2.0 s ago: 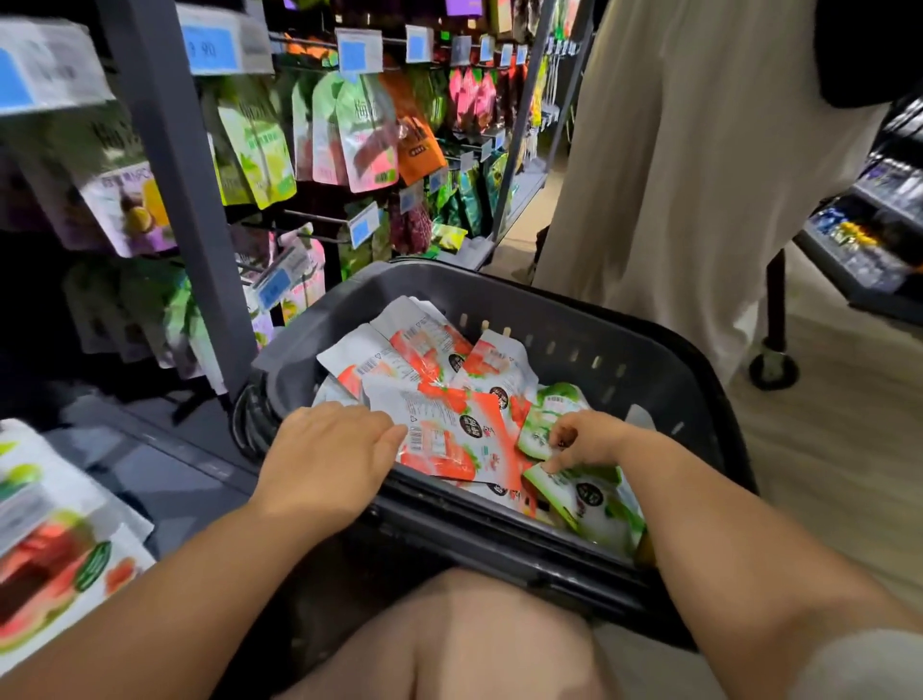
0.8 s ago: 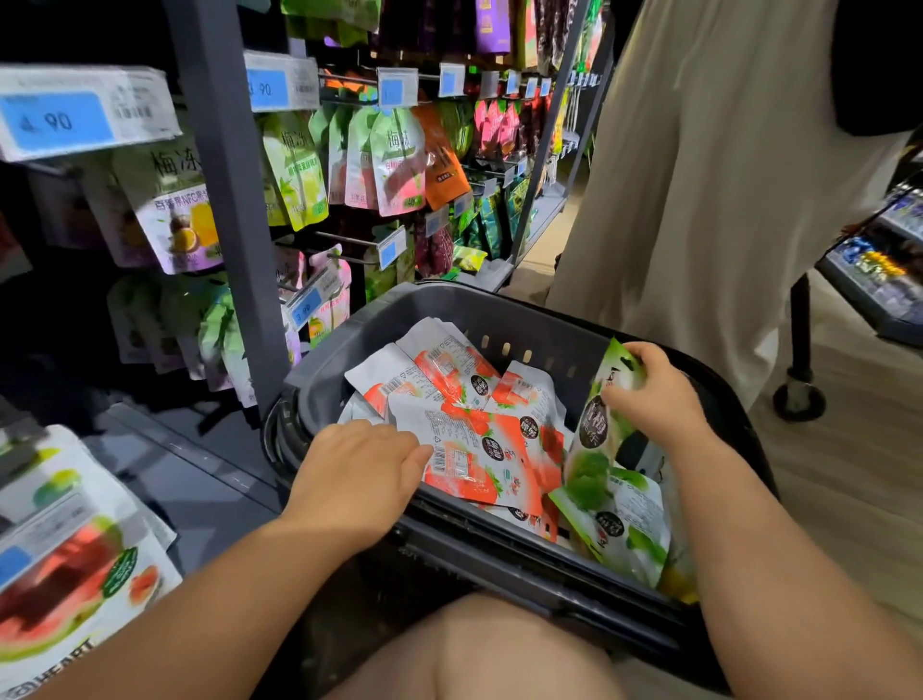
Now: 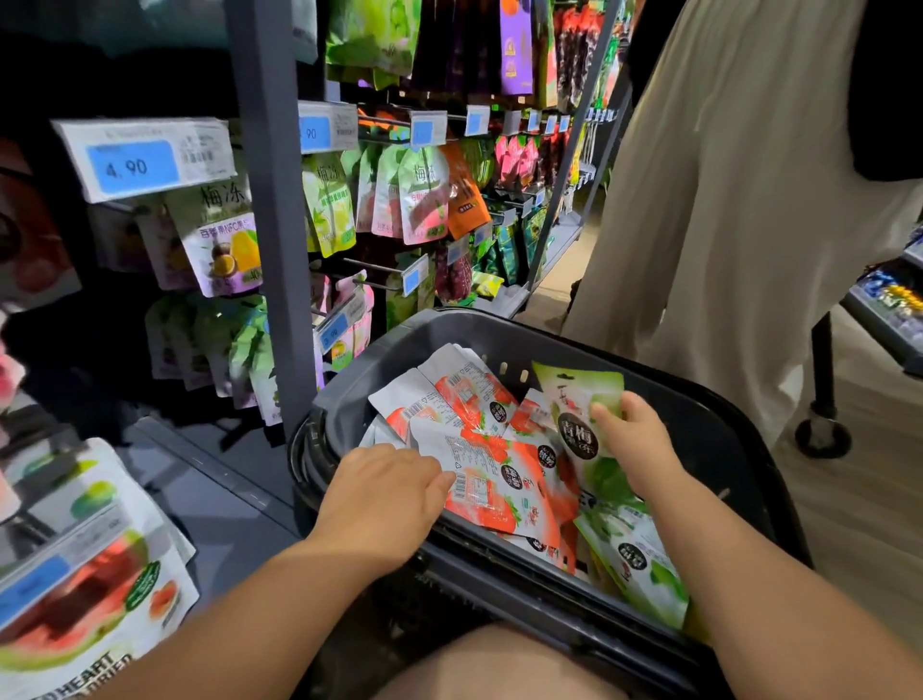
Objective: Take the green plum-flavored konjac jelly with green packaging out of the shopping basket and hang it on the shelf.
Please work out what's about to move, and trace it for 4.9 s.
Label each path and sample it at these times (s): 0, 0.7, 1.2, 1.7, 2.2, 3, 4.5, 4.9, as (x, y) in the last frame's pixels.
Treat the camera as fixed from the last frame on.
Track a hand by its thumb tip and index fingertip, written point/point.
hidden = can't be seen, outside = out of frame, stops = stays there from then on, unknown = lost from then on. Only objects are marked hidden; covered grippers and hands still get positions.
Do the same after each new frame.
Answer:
green plum jelly pouch: (584, 430) (459, 390) (446, 382) (458, 391) stops
green plum jelly pouch: (635, 560) (635, 560) (629, 556) (645, 545) (649, 460) (606, 468) (600, 449) (601, 435)
left hand: (447, 471)/(423, 488) (474, 499)/(464, 450) (465, 452)/(431, 451) (462, 466)/(436, 456) (474, 469)/(438, 457) (463, 460)/(442, 454) (461, 467)/(441, 459) (470, 464)/(439, 455)
right hand: (593, 402)/(593, 406) (505, 326)/(493, 308) (580, 553)/(605, 536) (614, 538)/(620, 536) (662, 410)/(655, 407) (602, 376)/(592, 368) (614, 419)/(629, 409) (611, 424)/(638, 396)

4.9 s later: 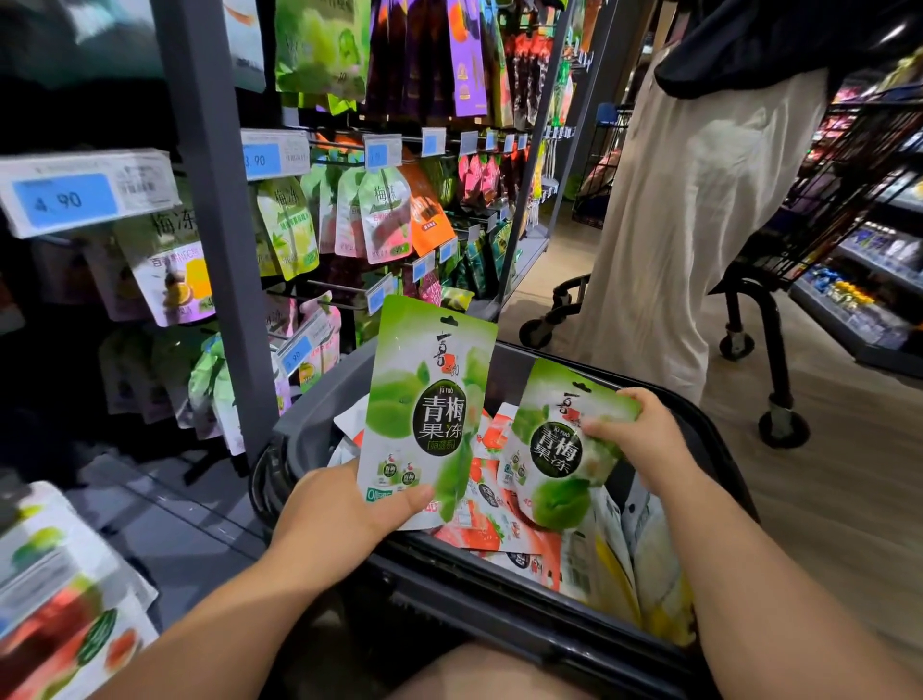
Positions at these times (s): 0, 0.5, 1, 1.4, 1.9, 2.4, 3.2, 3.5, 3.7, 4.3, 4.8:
green plum jelly pouch: (427, 413) (425, 411) (371, 322) (217, 268) outside outside outside outside outside outside outside
green plum jelly pouch: (564, 445) (544, 453) (533, 367) (376, 274) (128, 201) (48, 56) outside outside outside outside outside
left hand: (434, 483)/(406, 476) (435, 484)/(415, 488) (391, 405)/(384, 400) (281, 363)/(272, 360) (78, 335)/(31, 333) outside outside outside outside outside outside
right hand: (577, 432)/(602, 404) (542, 479)/(539, 447) (550, 376)/(550, 365) (410, 291)/(409, 273) (141, 264)/(230, 153) (47, 186)/(206, 107) outside outside outside outside outside

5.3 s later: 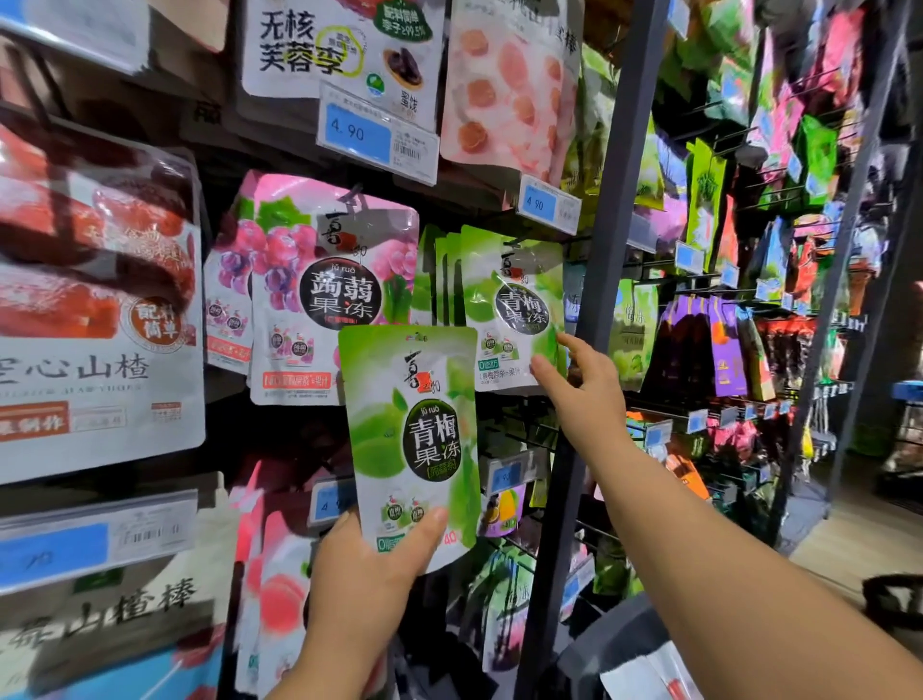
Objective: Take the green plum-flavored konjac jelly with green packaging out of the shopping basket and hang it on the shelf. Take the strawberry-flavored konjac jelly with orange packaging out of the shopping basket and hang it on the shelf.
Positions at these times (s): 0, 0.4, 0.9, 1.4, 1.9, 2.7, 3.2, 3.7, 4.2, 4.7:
green plum jelly pouch: (414, 440) (451, 395) (538, 322) (534, 295) (525, 303) (502, 308) (510, 310) (512, 294) (512, 294) hidden
left hand: (439, 515)/(434, 520) (473, 469)/(470, 479) (540, 349)/(515, 351) (540, 306)/(505, 309) (540, 322)/(480, 259) (510, 343)/(486, 289) (513, 347)/(490, 294) (524, 414)/(487, 366) outside outside
right hand: (536, 356)/(556, 330) (557, 345)/(540, 367) (554, 344)/(575, 299) (550, 315)/(565, 284) (545, 314)/(552, 295) (506, 354)/(527, 309) (526, 347)/(542, 314) (572, 410)/(573, 377) outside outside

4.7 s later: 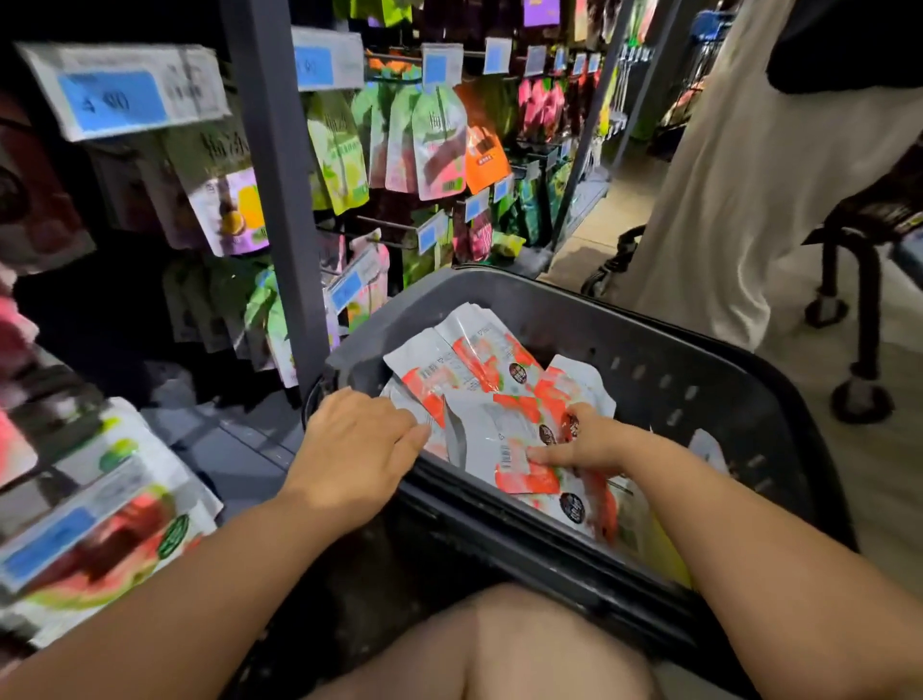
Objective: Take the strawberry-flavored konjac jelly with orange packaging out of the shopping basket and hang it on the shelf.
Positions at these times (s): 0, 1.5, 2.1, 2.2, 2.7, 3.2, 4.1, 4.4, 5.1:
orange strawberry jelly pouch: (502, 440) (491, 362) (432, 347) (425, 351) (431, 360) stops
orange strawberry jelly pouch: (575, 400) (575, 400) (565, 410) (567, 408) (568, 422) (558, 422) (560, 391) (604, 376) (589, 391)
left hand: (419, 413)/(380, 452) (447, 389)/(459, 365) (410, 365)/(403, 377) (404, 369)/(394, 392) (407, 376)/(399, 395) (404, 378)/(396, 400) (404, 378)/(396, 393) (405, 377)/(398, 388) (406, 376)/(404, 381)
right hand: (523, 455)/(567, 409) (525, 337)/(492, 354) (554, 476)/(558, 445) (558, 489)/(559, 446) (550, 486)/(569, 440) (549, 489)/(575, 458) (557, 388)/(571, 397) (653, 335)/(647, 338) (576, 430)/(588, 404)

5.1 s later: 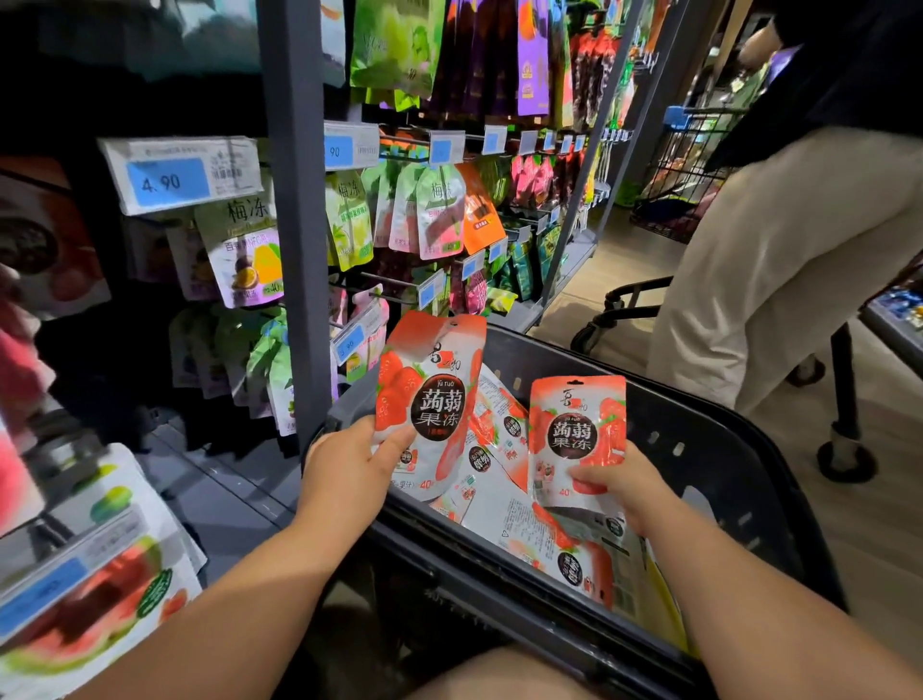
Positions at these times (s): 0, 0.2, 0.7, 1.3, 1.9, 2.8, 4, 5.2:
orange strawberry jelly pouch: (430, 404) (412, 390) (276, 323) (8, 460) (5, 439) (102, 396) (193, 326) (160, 315)
orange strawberry jelly pouch: (578, 440) (586, 409) (465, 325) (262, 353) (217, 324) (46, 294) stops
left hand: (404, 422)/(401, 427) (393, 410)/(396, 415) (242, 340)/(249, 364) outside outside (67, 426)/(74, 419) (156, 390)/(141, 356) (321, 452)/(308, 445)
right hand: (567, 478)/(578, 453) (574, 453)/(586, 428) (486, 382)/(500, 357) (289, 394)/(307, 368) (242, 363)/(249, 343) (160, 401)/(166, 392) (222, 359)/(243, 336) (473, 463)/(481, 456)

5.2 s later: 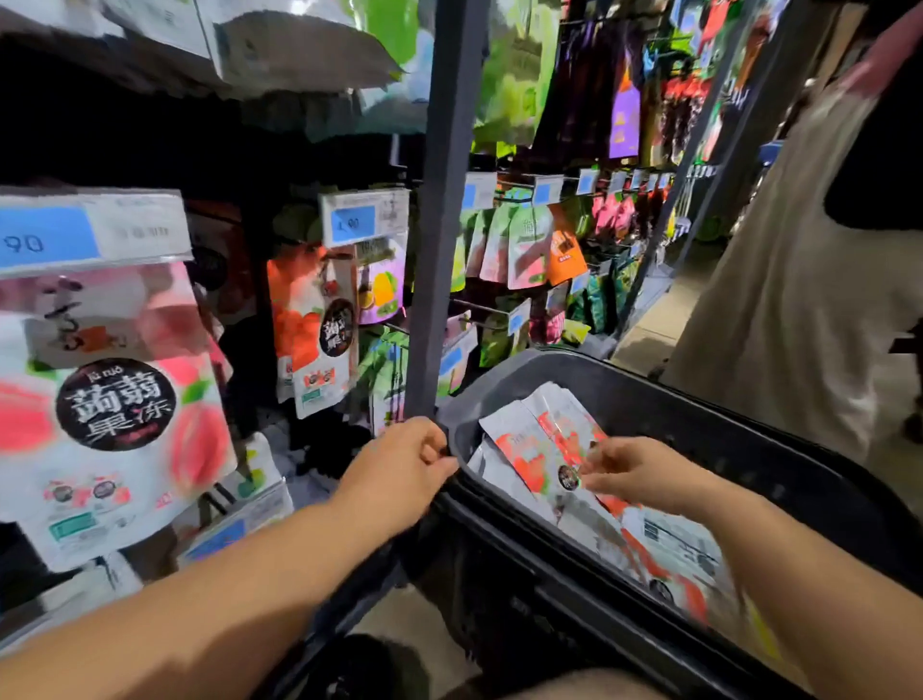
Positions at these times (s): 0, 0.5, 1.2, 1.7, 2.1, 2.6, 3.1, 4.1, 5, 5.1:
orange strawberry jelly pouch: (627, 556) (644, 566) (654, 535) (581, 417) (544, 444) (524, 430) (524, 422) (602, 426) (501, 403) (501, 402)
left hand: (455, 458)/(443, 451) (544, 493)/(501, 512) (551, 499)/(514, 518) (560, 436)/(531, 371) (534, 432)/(501, 404) (502, 408)/(469, 379) (493, 395)/(476, 377) (578, 425)/(539, 412) (502, 439)/(487, 426) (503, 439)/(489, 426)
right hand: (581, 488)/(589, 482) (638, 589)/(648, 552) (660, 529)/(663, 528) (601, 406)/(586, 411) (572, 425)/(572, 399) (580, 516)/(560, 446) (570, 475)/(560, 435) (677, 371)/(669, 377) (592, 505)/(608, 467) (593, 504)/(609, 463)

